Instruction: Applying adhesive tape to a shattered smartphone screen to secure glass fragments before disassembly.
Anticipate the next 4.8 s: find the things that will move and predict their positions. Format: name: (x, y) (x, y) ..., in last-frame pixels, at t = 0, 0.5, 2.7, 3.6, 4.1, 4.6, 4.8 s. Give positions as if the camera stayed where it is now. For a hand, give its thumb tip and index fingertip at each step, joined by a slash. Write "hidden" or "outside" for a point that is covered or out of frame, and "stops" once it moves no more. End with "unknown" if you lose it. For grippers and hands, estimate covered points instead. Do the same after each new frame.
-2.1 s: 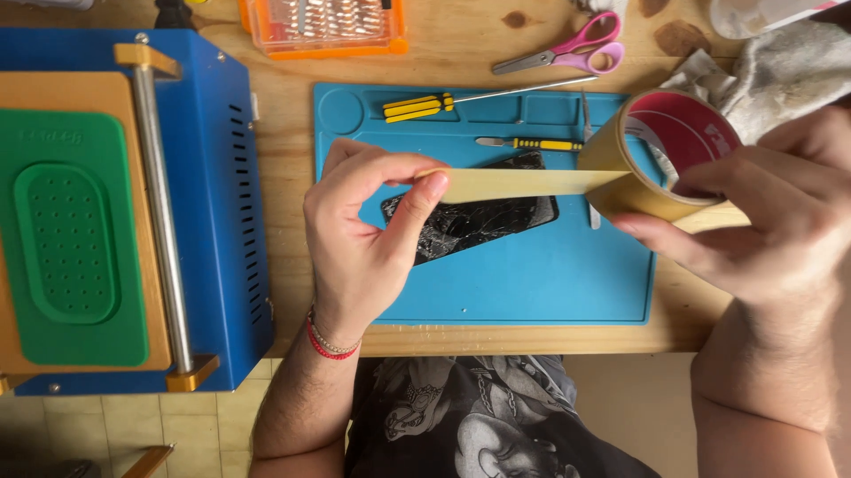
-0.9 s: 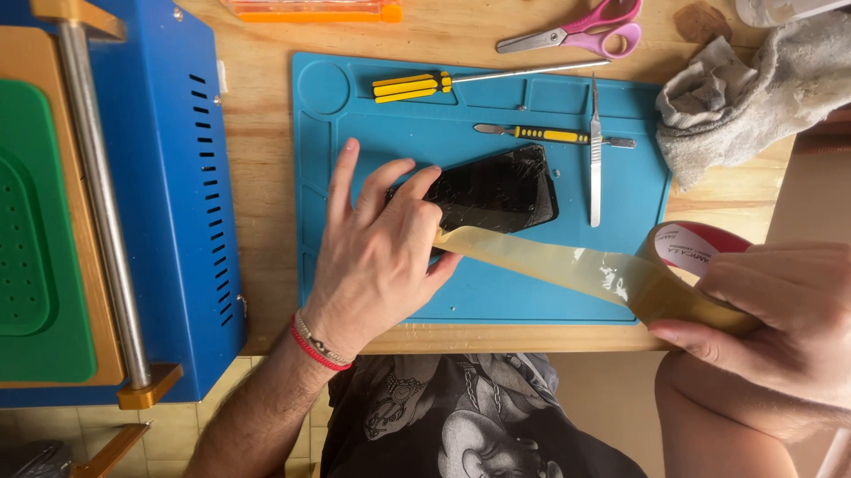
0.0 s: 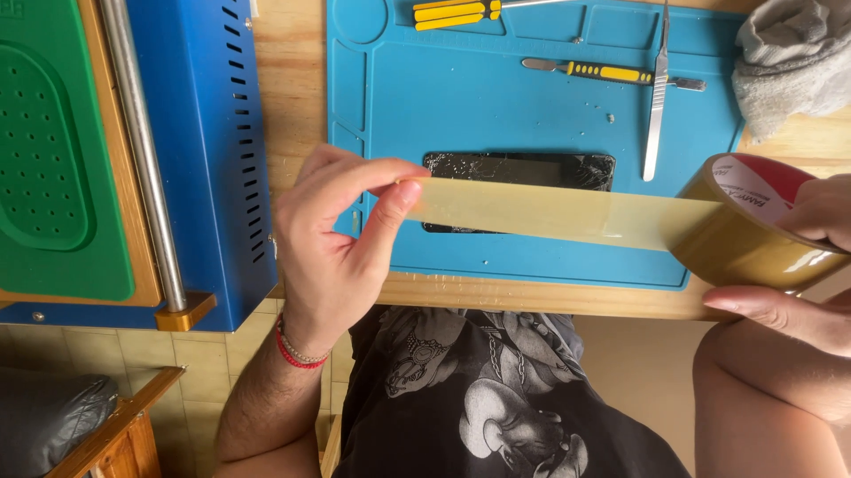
roll of brown packing tape: (758, 223) (661, 153) (807, 217) (718, 222) (716, 221) (712, 221) (706, 222)
left hand: (414, 178)/(424, 179) (319, 132)/(340, 140) (474, 194)/(473, 193) (474, 202)/(469, 207) stops
right hand: (717, 304)/(774, 237) (651, 194)/(685, 166) (779, 254)/(803, 178) (675, 224)/(694, 206) (669, 225)/(690, 203) stops

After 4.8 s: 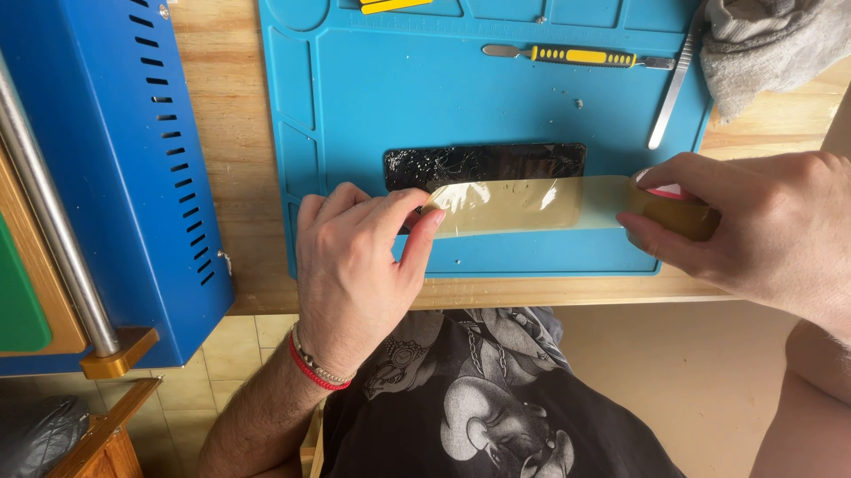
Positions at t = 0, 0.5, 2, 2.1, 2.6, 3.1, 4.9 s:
roll of brown packing tape: (673, 208) (663, 209) (651, 212) (650, 212) (669, 211) (710, 206) (710, 206)
steel scalpel: (677, 76) (677, 76) (677, 76) (677, 76) (677, 76) (677, 76) (706, 361)
left hand: (436, 209)/(426, 210) (439, 210)/(423, 213) (500, 310)/(423, 195) (489, 309)/(397, 200) (579, 331)/(551, 206) (610, 311)/(608, 216) (646, 351)/(654, 214)
right hand: (632, 212)/(652, 190) (627, 203)/(649, 199) (618, 196)/(627, 202) (617, 196)/(626, 197) (626, 202)/(646, 178) (659, 166)/(718, 123) (730, 369)/(697, 355)

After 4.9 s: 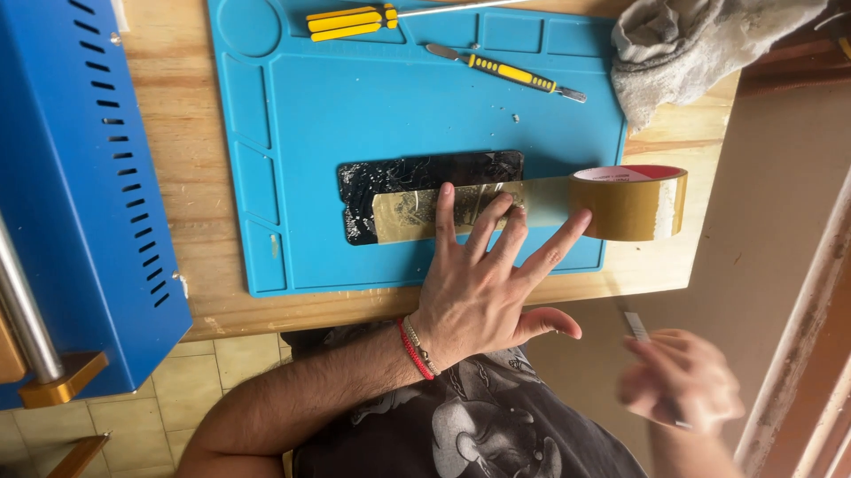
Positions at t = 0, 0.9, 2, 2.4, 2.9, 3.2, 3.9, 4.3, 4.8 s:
roll of brown packing tape: (629, 202) (629, 202) (629, 202) (651, 216) (567, 274) (577, 268) (549, 279) (577, 250) (566, 266)
steel scalpel: (646, 348) (549, 247) (734, 228) (778, 191) (670, 239) (712, 251) (722, 284) (736, 274) (723, 286)
left hand: (589, 339)/(583, 215) (590, 349)/(590, 208) (600, 331)/(605, 220) (548, 322)/(540, 278) (529, 307)/(516, 223) (492, 330)/(513, 261) (464, 270)/(484, 273) (430, 253)/(454, 243) (480, 282)/(503, 256)
right hand: (667, 354)/(639, 344) (568, 272)/(551, 260) (652, 275)/(772, 241) (708, 257)/(736, 231) (580, 312)/(643, 287) (591, 297)/(660, 294) (578, 304)/(637, 328) (608, 286)/(652, 312) (598, 290)/(649, 320)

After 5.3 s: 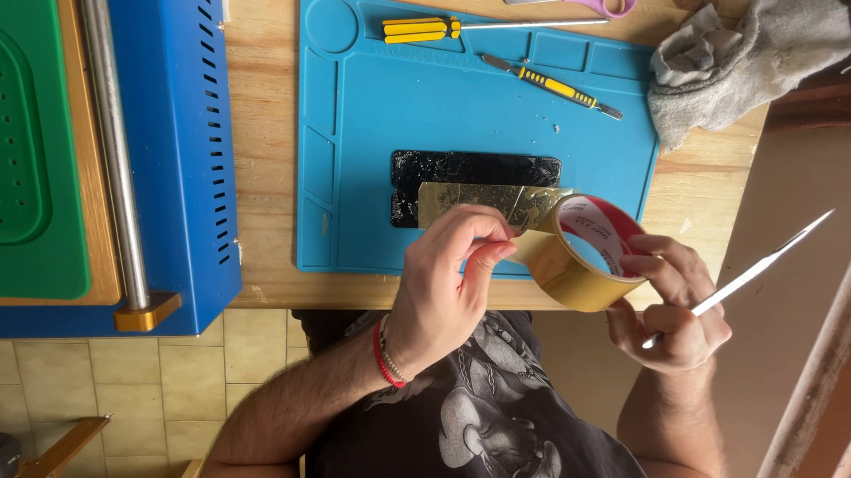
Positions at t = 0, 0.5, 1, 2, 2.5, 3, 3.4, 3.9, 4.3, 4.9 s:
roll of brown packing tape: (589, 251) (580, 279) (609, 244) hidden hidden (745, 171) (757, 163) (732, 158) (661, 158) (715, 174)
steel scalpel: (739, 280) (722, 287) (711, 216) hidden hidden hidden hidden hidden (766, 154) (808, 187)
left hand: (504, 235)/(502, 246) (466, 260)/(467, 269) (431, 224)/(436, 228) (496, 119)/(494, 98) (532, 138)/(526, 129) (516, 123)/(520, 123) (535, 124)/(532, 121) (467, 140)/(458, 140) (432, 121)/(425, 133) (483, 149)/(493, 161)
right hand: (618, 295)/(660, 321) (600, 324)/(660, 337) (615, 292)/(667, 282) unknown

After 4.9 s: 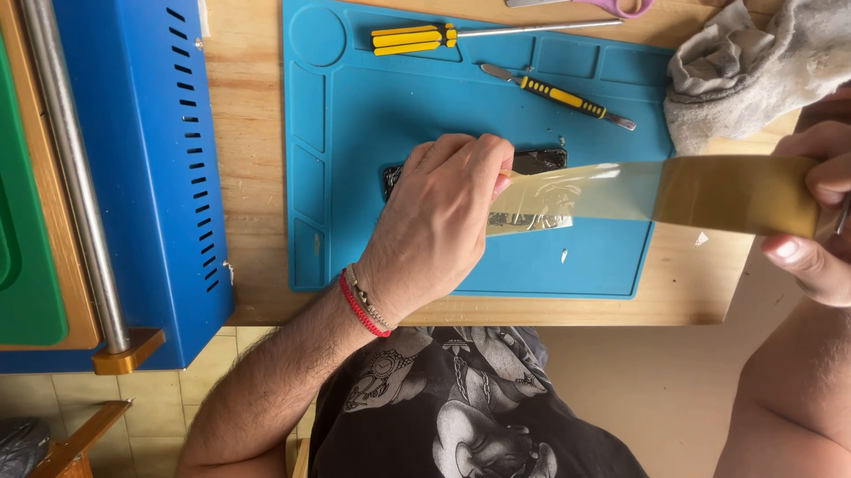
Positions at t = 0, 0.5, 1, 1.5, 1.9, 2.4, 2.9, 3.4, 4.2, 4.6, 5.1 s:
roll of brown packing tape: (738, 195) (731, 224) (704, 203) (677, 190) (650, 199) (623, 200) (615, 200) (609, 201) (606, 202) (605, 202) (631, 204)
steel scalpel: (843, 212) outside (806, 249) (802, 109) (738, 105) (679, 116) (667, 115) (649, 120) (642, 119) (641, 119) (708, 113)
left hand: (483, 173)/(493, 188) (488, 181)/(485, 196) (430, 189)/(414, 203) (453, 191)/(432, 192) (454, 204)/(437, 206) (448, 195)/(431, 201) (447, 201)/(427, 184) (448, 201)/(426, 186) (582, 324)/(532, 187) (537, 312)/(490, 182) (594, 316)/(572, 209)
right hand: (773, 243)/(820, 199) (765, 277)/(813, 235) (726, 273)/(783, 225) (703, 240)/(750, 188) (662, 242)/(698, 195) (620, 233)/(666, 198) (612, 230)/(660, 197) (597, 232)/(644, 199) (595, 235)/(644, 202) (594, 235)/(642, 199) (623, 249)/(673, 206)

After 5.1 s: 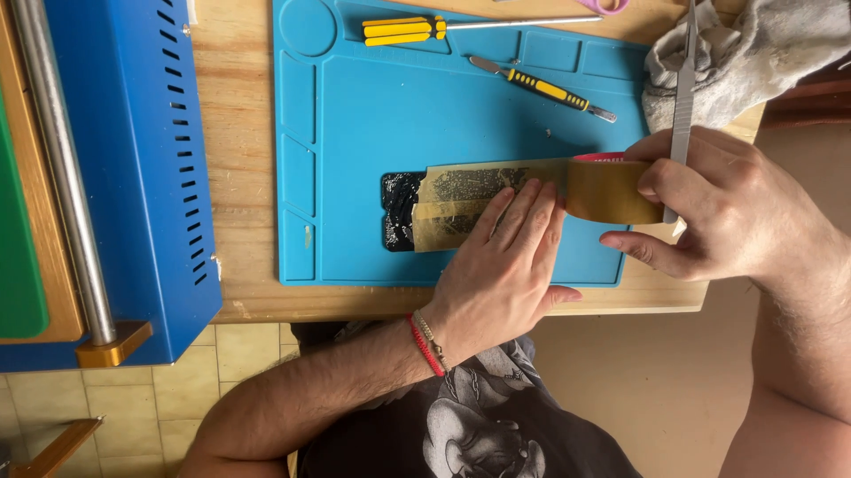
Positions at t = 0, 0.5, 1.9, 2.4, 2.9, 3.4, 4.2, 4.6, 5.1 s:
roll of brown packing tape: (616, 190) (662, 187) (660, 189) (660, 189) (660, 189) (660, 189) (660, 189) (661, 192) (655, 194)
shattered black smartphone: (468, 208) (468, 208) (472, 204) (472, 205) (472, 205) (472, 205) (489, 209) (479, 225) (468, 237)
steel scalpel: (683, 104) (688, 111) (634, 289) (595, 234) (596, 243) (618, 304) (609, 268) stops
left hand: (582, 303)/(559, 199) (582, 308)/(560, 191) (554, 261)/(540, 208) (552, 271)/(564, 180) (565, 273)/(565, 178) (571, 274)/(566, 178) (528, 211)/(522, 146) (497, 210)/(474, 201) (488, 221)/(466, 200)
right hand: (608, 237)/(654, 193) (643, 220)/(672, 181) (670, 321)/(620, 260) (598, 220)/(593, 209) (597, 229)/(589, 215) (616, 288)/(607, 278) (667, 253)/(699, 165) (682, 231)/(652, 167) (657, 217)/(639, 184)

